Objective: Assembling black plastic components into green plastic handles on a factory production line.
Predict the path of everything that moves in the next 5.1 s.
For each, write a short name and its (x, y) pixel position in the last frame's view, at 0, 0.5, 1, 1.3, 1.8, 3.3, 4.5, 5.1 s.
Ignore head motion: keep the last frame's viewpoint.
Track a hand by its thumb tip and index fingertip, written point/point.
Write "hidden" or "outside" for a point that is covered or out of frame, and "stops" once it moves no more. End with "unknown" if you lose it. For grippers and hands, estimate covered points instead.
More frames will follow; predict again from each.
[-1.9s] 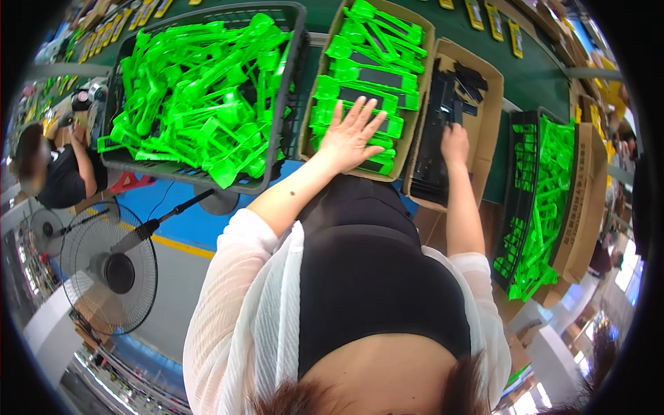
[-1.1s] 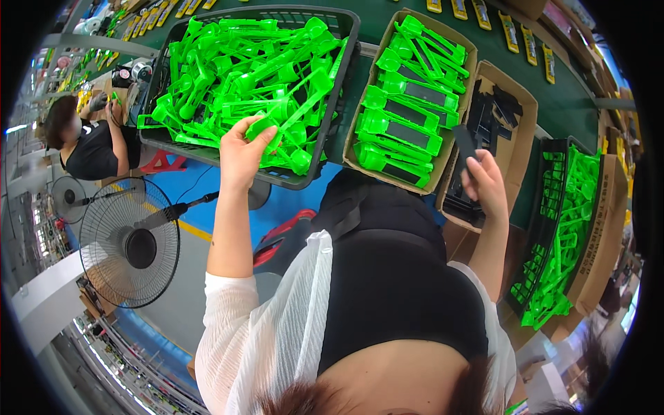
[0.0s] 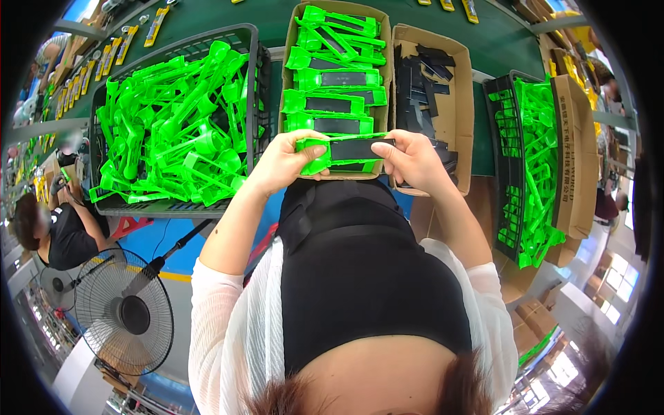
green plastic handle: (348, 150) (337, 142) (352, 132) (347, 132) (339, 150) (332, 99) (332, 132) (332, 132)
black plastic strip: (360, 148) (350, 141) (355, 131) (350, 131) (345, 151) (334, 99) (336, 131) (336, 131)
green plastic handle: hidden hidden hidden hidden hidden hidden (339, 110) (338, 147)
black plastic strip: hidden hidden hidden hidden hidden (437, 101) (369, 134) (354, 145)
left hand: (325, 150)/(330, 146) (322, 145)/(326, 140) (320, 145)/(325, 137) (312, 145)/(317, 139) (315, 158)/(316, 151) (370, 124)/(353, 87) (311, 130)/(317, 121) (321, 145)/(327, 142)
right hand: (375, 147)/(380, 155) (362, 138)/(376, 139) (371, 130)/(378, 119) (379, 133)/(391, 122) (361, 146)/(371, 149) (428, 103)/(441, 105) (388, 138)/(392, 147) (369, 145)/(382, 157)

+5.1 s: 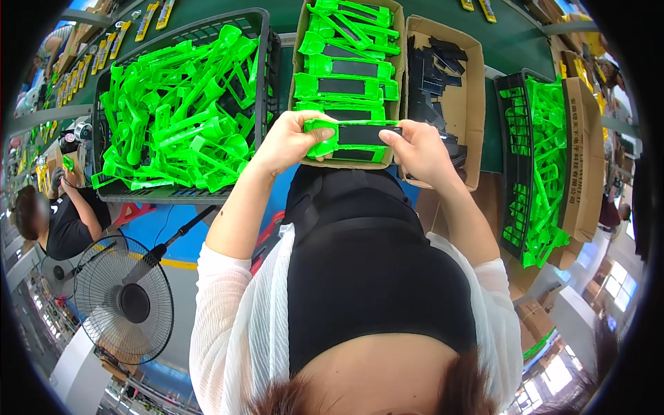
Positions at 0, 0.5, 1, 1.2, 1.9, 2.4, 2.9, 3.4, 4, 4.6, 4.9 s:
green plastic handle: (342, 112) (342, 112) (342, 112) (342, 112) (342, 112) (366, 130) (367, 39) (354, 33) (356, 35) (356, 35) hidden
black plastic strip: (347, 114) (347, 114) (347, 114) (347, 114) (347, 114) (365, 131) (361, 73) (356, 34) (358, 35) (358, 35) hidden
green plastic handle: (351, 135) (356, 137) (354, 141) (353, 105) (351, 109) (359, 98) (355, 105) (353, 105) (351, 102) (351, 111) hidden
black plastic strip: (366, 134) (358, 136) (367, 143) (364, 135) (356, 110) (363, 100) (364, 108) (359, 109) (355, 105) (360, 114) hidden
left hand: (333, 133)/(339, 130) (337, 137)/(335, 133) (368, 145)/(356, 141) (366, 114)/(367, 99) (335, 97)/(329, 83) (344, 88)/(337, 81) (348, 134)/(346, 105) (334, 125)/(317, 99) (314, 105)/(289, 85) (353, 137)/(356, 106) (364, 143)/(369, 116)
right hand: (383, 135)/(395, 147) (379, 134)/(394, 140) (362, 157)/(381, 131) (374, 123)/(385, 115) (384, 145)/(391, 142) (374, 148)/(376, 146) (355, 53)/(364, 46) (384, 43)/(385, 28) (369, 108)/(381, 89) (423, 105)/(431, 100) (427, 122)/(436, 122)

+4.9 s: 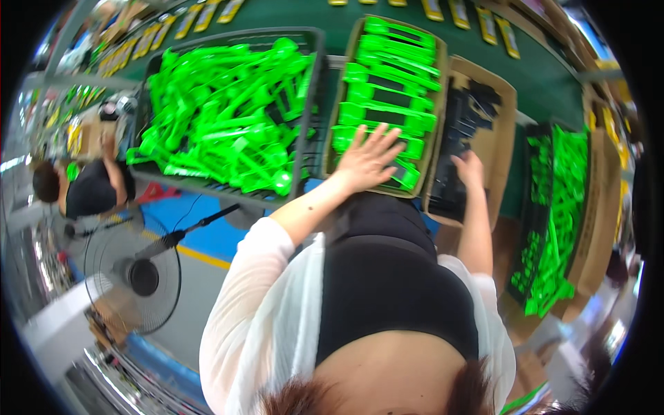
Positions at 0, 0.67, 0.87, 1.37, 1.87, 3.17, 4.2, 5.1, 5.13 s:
green plastic handle: hidden (257, 163) (256, 160) (225, 119) (394, 132) (359, 156) (363, 139) (403, 164) (410, 166)
black plastic strip: hidden (472, 156) (443, 136) (409, 146) (401, 157) (370, 155) (359, 143) (401, 168) (407, 171)
left hand: (393, 171)/(400, 146) (276, 169)/(267, 165) (286, 186)/(280, 172) (229, 153)/(216, 137) (364, 149)/(374, 140) (338, 150)/(343, 148) (325, 148)/(332, 141) (392, 172)/(383, 160) (399, 175)/(389, 165)
right hand: (453, 158)/(462, 159) (478, 155)/(479, 158) (451, 148)/(453, 148) (423, 156)/(426, 158) (403, 158)/(406, 165) (389, 153)/(398, 162) (375, 148)/(403, 135) (417, 171)/(425, 171) (420, 173)/(428, 172)

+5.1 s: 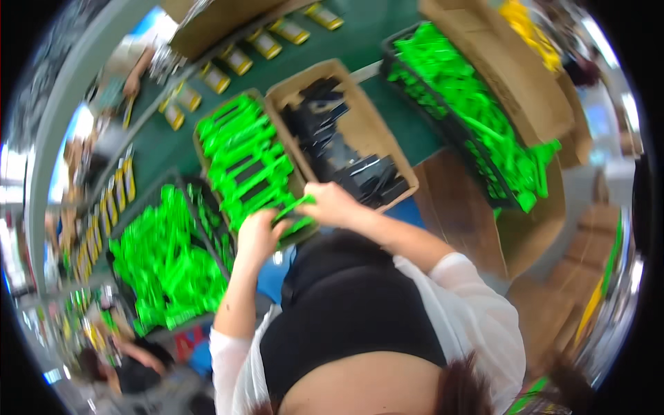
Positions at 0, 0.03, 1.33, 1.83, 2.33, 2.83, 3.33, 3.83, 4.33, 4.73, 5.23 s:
green plastic handle: (285, 213) (290, 211) (278, 224) (282, 220) (268, 221) stops
black plastic strip: (289, 216) (293, 214) hidden hidden (267, 221) stops
green plastic handle: hidden hidden hidden hidden (185, 267) (176, 277) (209, 213) (270, 183) (283, 223) (282, 223) (285, 219)
black plastic strip: hidden hidden hidden hidden hidden (339, 142) (335, 151) (294, 194) (291, 217) stops
left hand: (287, 224)/(275, 221) (292, 222)/(280, 221) (297, 207)/(274, 182) (290, 197)/(270, 180) (191, 256)/(175, 268) (177, 285)/(162, 277) (216, 244)/(220, 231) (264, 213)/(275, 200) (267, 233)/(268, 224) (265, 234)/(267, 226) (280, 232)/(267, 231)
right hand: (298, 209)/(308, 201) (300, 209)/(310, 200) (345, 183)/(350, 181) (341, 185)/(338, 164) (338, 174)/(344, 160) (345, 142)/(351, 137) (334, 165)/(336, 163) (297, 193)/(300, 198) (304, 204)/(317, 210) (297, 205)/(313, 207) (297, 205)/(310, 194)

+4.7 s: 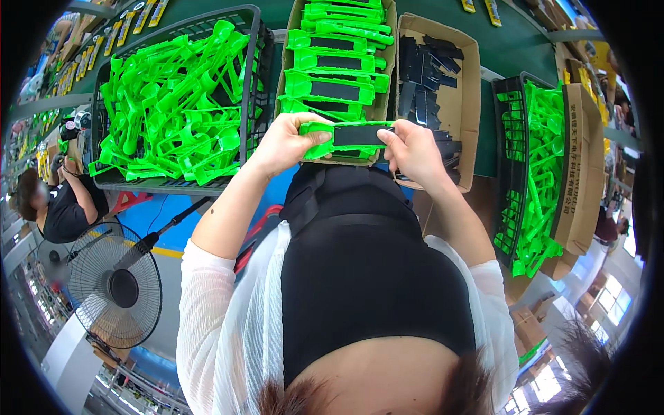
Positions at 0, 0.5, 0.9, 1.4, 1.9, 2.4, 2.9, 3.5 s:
green plastic handle: (350, 138) (352, 135) (353, 132) (338, 58) (342, 46) stops
black plastic strip: (360, 135) (358, 135) (365, 134) (349, 58) (350, 46) stops
left hand: (331, 136)/(334, 130) (342, 144)/(327, 134) (366, 135)/(351, 124) (356, 59)/(340, 31) (129, 119)/(117, 129) (223, 88)/(206, 84) (164, 69)/(160, 79) (235, 87)/(210, 66)
right hand: (381, 133)/(392, 147) (376, 133)/(392, 132) (359, 156)/(369, 122) (411, 132)/(430, 116) (404, 136)/(424, 117) (414, 132)/(432, 115) (418, 137)/(436, 118) (410, 130)/(429, 113)

